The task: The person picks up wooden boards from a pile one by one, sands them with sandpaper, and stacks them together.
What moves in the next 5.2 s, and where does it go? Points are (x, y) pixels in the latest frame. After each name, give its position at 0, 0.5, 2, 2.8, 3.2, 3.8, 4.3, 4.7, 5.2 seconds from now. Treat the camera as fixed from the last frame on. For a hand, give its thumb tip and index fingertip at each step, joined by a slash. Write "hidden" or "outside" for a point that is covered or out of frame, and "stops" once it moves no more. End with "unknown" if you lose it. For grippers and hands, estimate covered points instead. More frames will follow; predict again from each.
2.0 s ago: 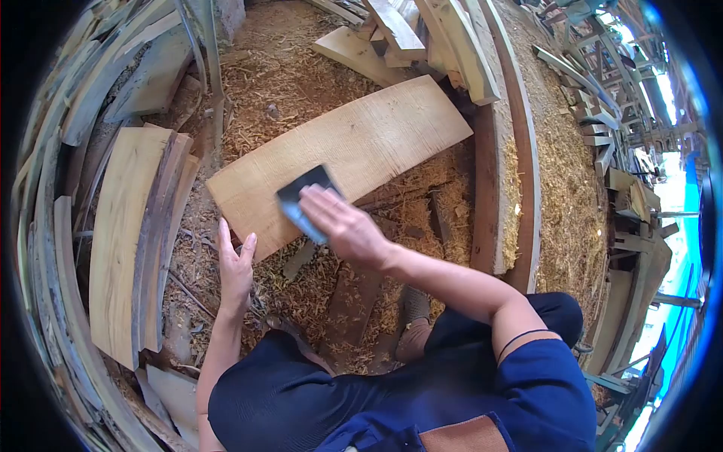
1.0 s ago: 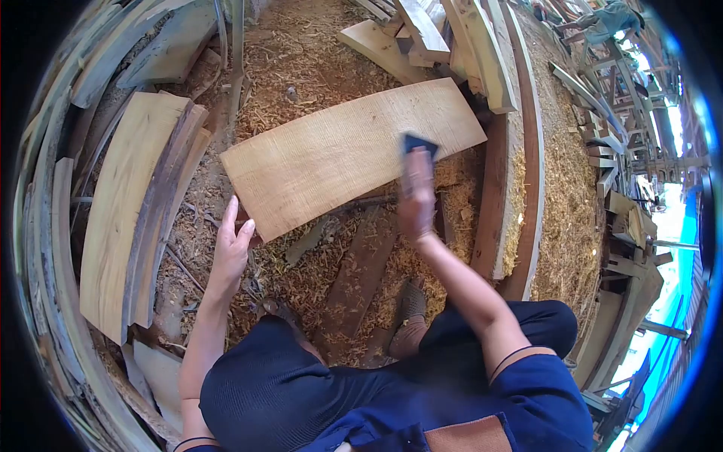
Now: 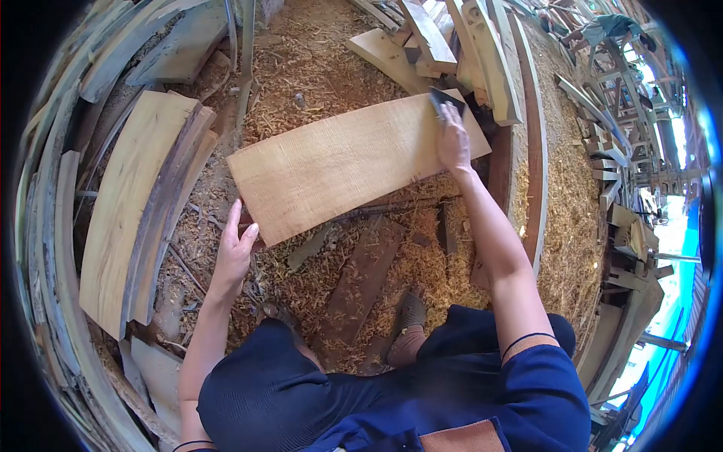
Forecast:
dark sandpaper sheet: (446, 105) (485, 119) (437, 88) (440, 116) (427, 126) (429, 129) (428, 132) (427, 128) (486, 145)
pale wooden board: (361, 158) (362, 159) (109, 187) (116, 201) stops
left hand: (255, 225)/(242, 199) (255, 222)/(242, 200) (78, 330)/(78, 308) (91, 350)/(92, 346) (93, 178)/(89, 184) (256, 354)/(314, 319) (243, 432)/(232, 413) outside (271, 213)/(254, 197)
right hand: (432, 128)/(428, 100) (485, 127)/(487, 130) (442, 82)/(442, 87) (439, 112)/(441, 119) (424, 124)/(419, 138) (422, 127)/(419, 139) (422, 130)/(418, 141) (421, 132)/(419, 137) (485, 141)/(480, 137)

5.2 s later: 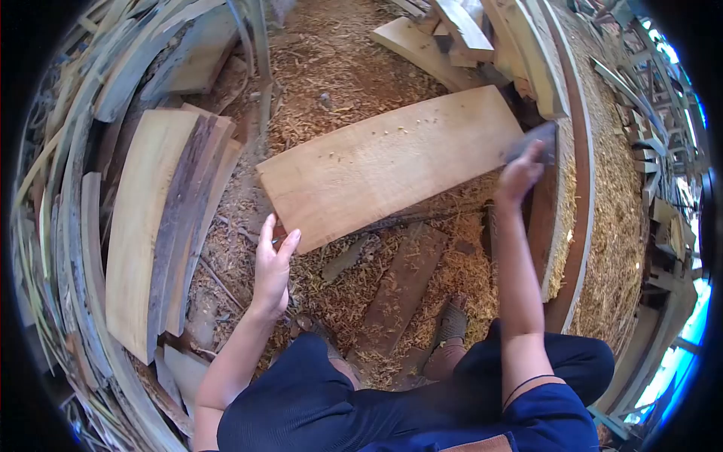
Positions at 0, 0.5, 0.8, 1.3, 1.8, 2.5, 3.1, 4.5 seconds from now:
dark sandpaper sheet: (533, 145) (538, 144) (553, 125) (474, 118) (377, 102) (485, 116) (322, 146) (428, 174)
left hand: (297, 233)/(280, 213) (308, 237)/(294, 213) (287, 226)/(281, 205) (280, 255)/(263, 226) (297, 238)/(274, 214) (309, 233)/(272, 207) (328, 252)/(274, 207) (311, 236)/(294, 208)
right hand: (533, 141)/(526, 135) (547, 139)/(535, 140) (558, 124)/(551, 122) (463, 139)/(469, 119) (379, 135)/(374, 107) (490, 144)/(487, 119) (332, 176)/(321, 147) (458, 190)/(444, 165)

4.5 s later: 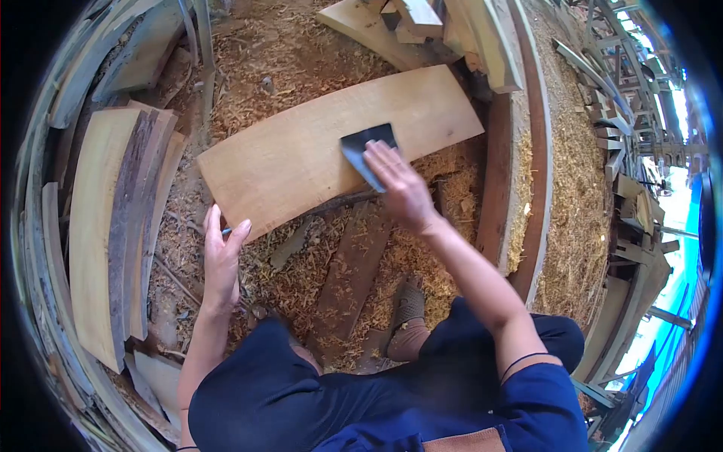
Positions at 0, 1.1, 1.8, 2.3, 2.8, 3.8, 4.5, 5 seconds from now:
dark sandpaper sheet: (368, 151) (293, 176) (448, 87) (485, 115) (509, 164) (147, 54) (396, 119) (455, 93)
pale wooden board: (342, 141) (345, 140) (338, 143) (337, 150) (340, 164) (98, 207) (85, 232) (85, 232)
left hand: (247, 222)/(231, 196) (252, 228)/(228, 195) (250, 226)/(224, 196) (235, 220)/(217, 196) (170, 196)/(190, 197) (87, 323)/(58, 313) (195, 206)/(173, 174) (230, 201)/(209, 188)
right hand: (400, 165)/(384, 141) (325, 186)/(306, 162) (440, 109)/(441, 91) (479, 117)/(479, 136) (500, 160)/(507, 168) (129, 61)/(166, 63) (384, 142)/(389, 126) (434, 108)/(435, 93)

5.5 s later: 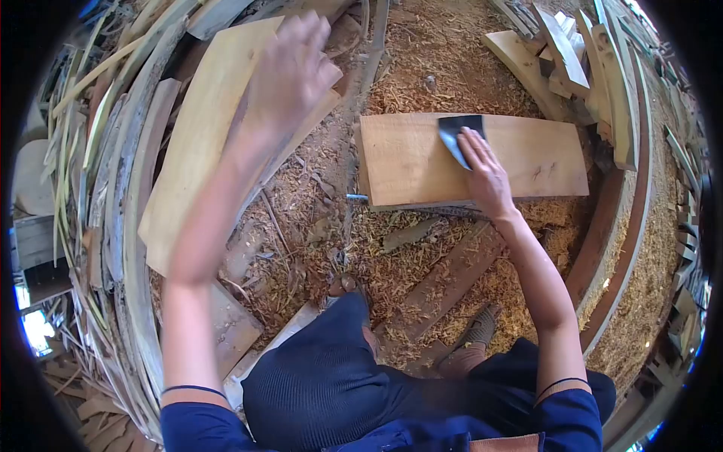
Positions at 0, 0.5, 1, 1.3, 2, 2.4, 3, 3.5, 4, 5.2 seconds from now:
dark sandpaper sheet: (461, 137) (471, 121) (374, 166) (551, 165) (467, 162) (582, 143) (592, 151) (600, 167) (605, 179) (407, 103)
pale wooden board: (198, 141) (200, 126) (210, 137) (210, 137) (210, 137) (210, 137) (210, 137) (210, 137) (210, 137) hidden
wooden board with dark knots: (474, 158) (474, 158) (474, 158) (477, 161) (489, 159) (483, 158) (478, 158) (482, 182) (476, 178) (205, 127)
left hand: (331, 70)/(321, 25) (300, 35)/(287, 24) (351, 106)/(352, 75) (374, 170)/(358, 143) (386, 165)/(363, 147) (387, 164)/(362, 147) (396, 178)/(370, 159) (364, 179)/(367, 177) (361, 181)/(366, 184) (325, 218)/(332, 208)
right hand: (472, 167)/(460, 138) (464, 149)/(468, 123) (397, 182)/(383, 159) (521, 181)/(525, 161) (481, 183)/(479, 159) (575, 159)/(579, 144) (587, 158)/(588, 159) (600, 173)/(599, 180) (597, 187)/(597, 179) (412, 127)/(416, 120)

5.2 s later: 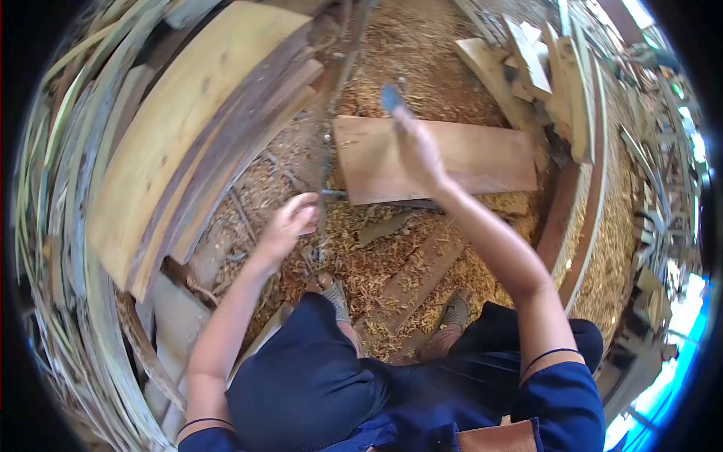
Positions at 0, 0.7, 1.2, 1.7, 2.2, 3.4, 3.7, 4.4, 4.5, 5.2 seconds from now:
dark sandpaper sheet: (391, 101) (547, 182) (560, 165) (363, 164) (457, 143) (435, 177) (492, 156) (560, 147) (573, 156) (538, 193)
thick reddish-streaked wooden board: (441, 158) (451, 167) (448, 165) (451, 176) (447, 176) (447, 180) (440, 181) (459, 180) (474, 169) (440, 168)
left hand: (312, 211)/(316, 202) (366, 171)/(369, 181) (353, 165)/(364, 178) (351, 204)/(355, 206) (350, 204)/(353, 208) (334, 185)/(353, 195) (341, 186)/(352, 198) (405, 190)/(402, 191) (407, 171)/(414, 183) (400, 221)/(389, 196)
right hand: (395, 124)/(398, 117) (557, 174)/(549, 175) (563, 158)/(558, 164) (384, 185)/(381, 160) (453, 165)/(459, 143) (443, 198)/(446, 176) (481, 182)/(485, 164) (551, 153)/(547, 157) (572, 155)/(565, 161) (548, 187)/(535, 174)

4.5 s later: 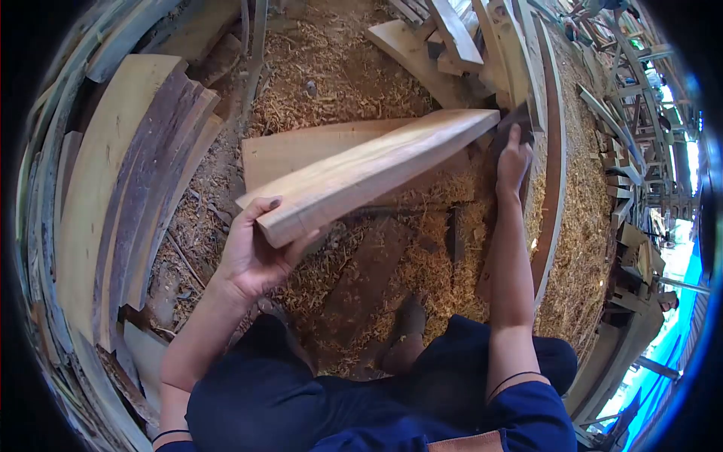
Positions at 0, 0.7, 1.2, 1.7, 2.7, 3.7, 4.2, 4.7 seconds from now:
dark sandpaper sheet: (514, 127) (479, 176) (155, 54) (433, 102) (470, 150) (394, 161) (424, 157) (430, 140)
thick reddish-streaked wooden board: (378, 169) (351, 173) (81, 205) (96, 180) stops
thin pale wooden board: (328, 145) (328, 145) (328, 145) (328, 145) (356, 171) (329, 193) (323, 184) (318, 183)
left hand: (275, 199)/(303, 204) (275, 256)/(279, 223) (58, 351)/(59, 335) unknown
right hand: (511, 126)/(505, 135) (490, 167)/(472, 155) (183, 29)/(173, 50) (449, 99)/(441, 96) (482, 137)/(475, 138) (390, 183)/(388, 175) (411, 180)/(412, 172) (419, 158)/(428, 143)

